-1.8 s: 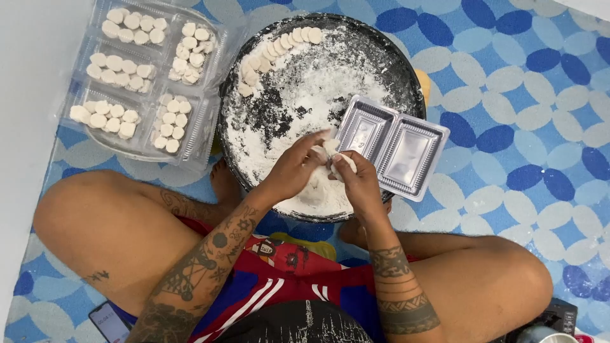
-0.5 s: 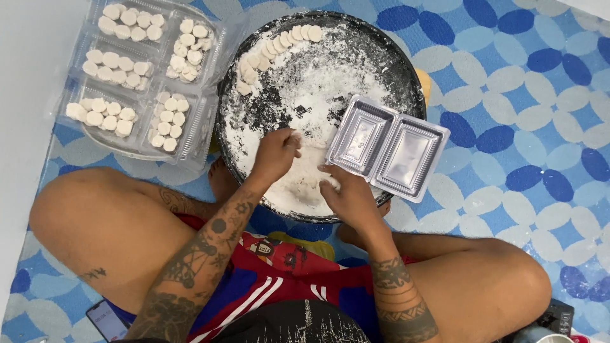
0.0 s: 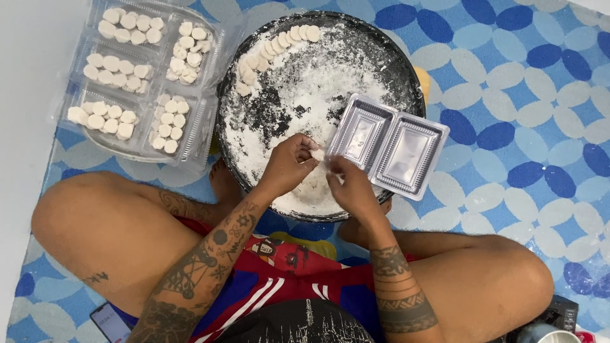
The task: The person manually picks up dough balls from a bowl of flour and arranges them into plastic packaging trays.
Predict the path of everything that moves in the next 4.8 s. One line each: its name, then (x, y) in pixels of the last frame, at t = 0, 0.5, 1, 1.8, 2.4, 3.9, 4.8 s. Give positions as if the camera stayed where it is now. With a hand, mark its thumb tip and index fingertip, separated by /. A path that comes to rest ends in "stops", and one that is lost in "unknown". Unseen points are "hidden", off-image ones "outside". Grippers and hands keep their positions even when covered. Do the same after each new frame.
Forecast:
small white dough disc: (317, 154) (330, 155) (325, 151) (332, 155) (335, 155) (330, 151) (329, 152)
left hand: (313, 163)/(313, 149) (327, 161)/(327, 153) (323, 158)/(323, 142) (325, 156)/(322, 150) (328, 158)/(331, 146) (323, 152)/(325, 154) (322, 147)/(325, 145)
right hand: (328, 177)/(328, 165) (335, 162)/(337, 150) (325, 157)/(329, 151) (336, 157)/(333, 158) (338, 154)/(336, 150) (327, 155)/(331, 149) (339, 152)/(339, 148)

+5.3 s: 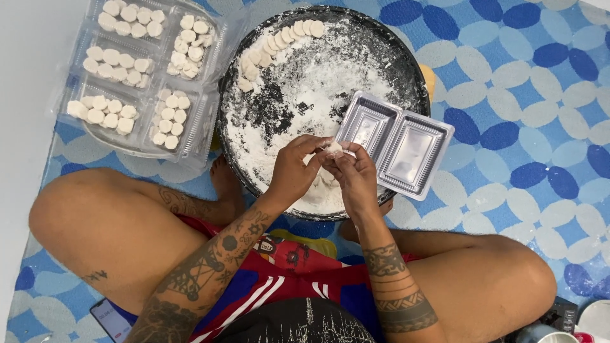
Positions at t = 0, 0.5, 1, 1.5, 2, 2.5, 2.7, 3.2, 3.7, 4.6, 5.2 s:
small white dough disc: (334, 149) (329, 154) (329, 152) (334, 153) (335, 155) (332, 152) (336, 148) (327, 153) (331, 150) (332, 157) (264, 115)
left hand: (326, 153)/(332, 141) (324, 151)/(327, 151) (319, 145)/(327, 144) (331, 156)/(332, 149) (329, 157)/(333, 161) (325, 151)/(331, 152) (323, 146)/(330, 159) (322, 146)/(326, 157) (324, 153)/(326, 148) (331, 160)/(331, 151) (264, 117)/(262, 113)
right hand: (339, 154)/(342, 144) (333, 159)/(333, 156) (330, 158)/(336, 148) (338, 155)/(338, 150) (342, 153)/(343, 151) (336, 155)/(335, 152) (343, 152)/(346, 143) (332, 157)/(340, 142) (343, 148)/(339, 149) (344, 151)/(334, 155) (310, 181)/(313, 172)

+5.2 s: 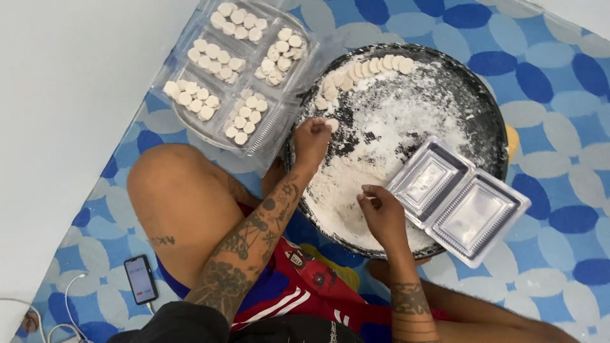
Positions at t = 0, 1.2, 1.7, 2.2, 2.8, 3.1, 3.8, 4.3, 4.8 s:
floury dough lump: (350, 213) (350, 213) (350, 213) (378, 190) (389, 186) (385, 186) (387, 190) (360, 209) (360, 209)
small white dough disc: (332, 125) (308, 102) (320, 103) stops
small white dough disc: hidden hidden hidden hidden hidden hidden hidden (373, 171) (372, 155)
left hand: (328, 126)/(326, 122) (318, 117)/(307, 102) (370, 165)/(371, 152) (375, 197)/(384, 185) (386, 196)/(397, 170) (379, 187)/(390, 177) (378, 174)/(382, 179) (367, 162)/(376, 166) (368, 155)/(374, 149)
right hand: (358, 198)/(362, 191) (367, 213)/(374, 203) (371, 217)/(380, 205) (390, 201)/(387, 190) (400, 185)/(398, 176) (395, 183)/(388, 179) (388, 187)/(387, 183) (392, 200)/(379, 186) (379, 213)/(379, 203)

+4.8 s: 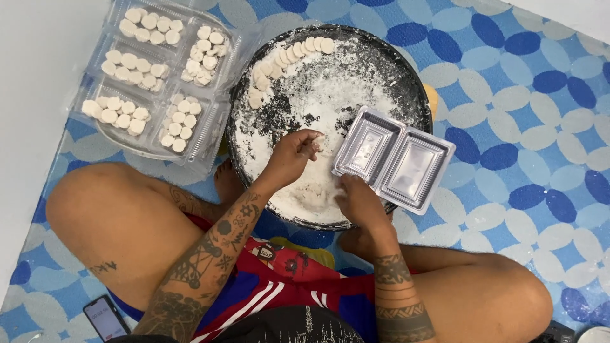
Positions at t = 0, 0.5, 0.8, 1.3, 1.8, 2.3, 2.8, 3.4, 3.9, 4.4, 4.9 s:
small white dough disc: (319, 143) hidden hidden hidden hidden (326, 162) (330, 165) (331, 158) (333, 159) stops
left hand: (315, 145)/(320, 137) (304, 163)/(303, 163) (301, 167)/(303, 169) (301, 169)/(304, 166) (305, 168)/(310, 165) (322, 166)/(319, 157) (322, 167)/(323, 168) (327, 166)/(326, 158) (328, 165)/(328, 159) (327, 165)/(329, 162) (328, 165)/(334, 155)
right hand: (339, 198)/(338, 188) (334, 187)/(331, 182) (322, 186)/(320, 178) (323, 187)/(320, 178) (324, 181)/(321, 173) (326, 169)/(327, 162) (332, 165)/(330, 163) (337, 162)/(337, 160) (339, 161)/(339, 160) (337, 163)/(333, 163) (340, 162)/(340, 160)

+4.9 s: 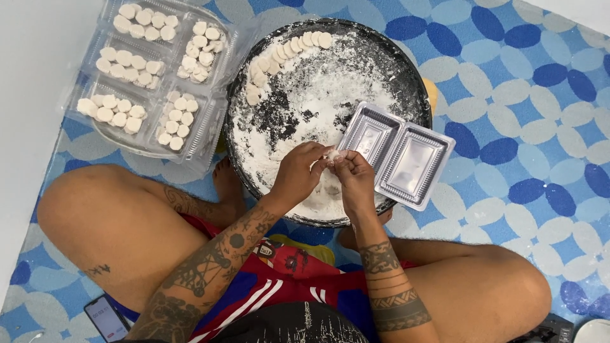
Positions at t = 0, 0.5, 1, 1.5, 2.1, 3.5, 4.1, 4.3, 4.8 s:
right hand: (339, 158)/(339, 155) (337, 155)/(334, 155) (337, 158)/(334, 156) (338, 158)/(343, 148) (337, 157)/(338, 155) (325, 160)/(330, 157) (342, 153)/(339, 154) (341, 155)/(339, 155) (336, 161)/(336, 156)

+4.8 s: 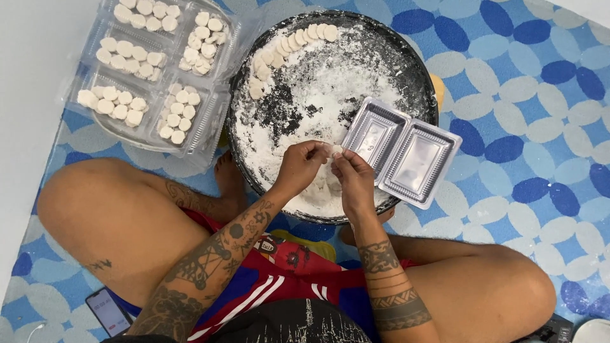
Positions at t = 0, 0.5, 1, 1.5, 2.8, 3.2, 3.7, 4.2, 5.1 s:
floury dough lump: (317, 191) (317, 191) (317, 191) (317, 191) (339, 170) (337, 167) (312, 188) stops
small white dough disc: (335, 151) (262, 107) (250, 99) (258, 99) stops
small pinch of dough: hidden hidden hidden hidden hidden (333, 150) (303, 116) hidden hidden
left hand: (325, 152)/(331, 152) (260, 111)/(258, 107) (249, 98)/(246, 94) (304, 127)/(306, 123) (340, 163)/(343, 159) (334, 149)/(338, 154) (300, 122)/(308, 117) (302, 152)/(299, 153) (288, 140)/(287, 139)
right hand: (338, 158)/(338, 153) (331, 164)/(332, 153) (333, 183)/(338, 175) (333, 181)/(337, 171) (350, 159)/(340, 174) (336, 163)/(329, 171) (339, 196)/(337, 176) (336, 186)/(335, 175) (326, 187)/(327, 176)

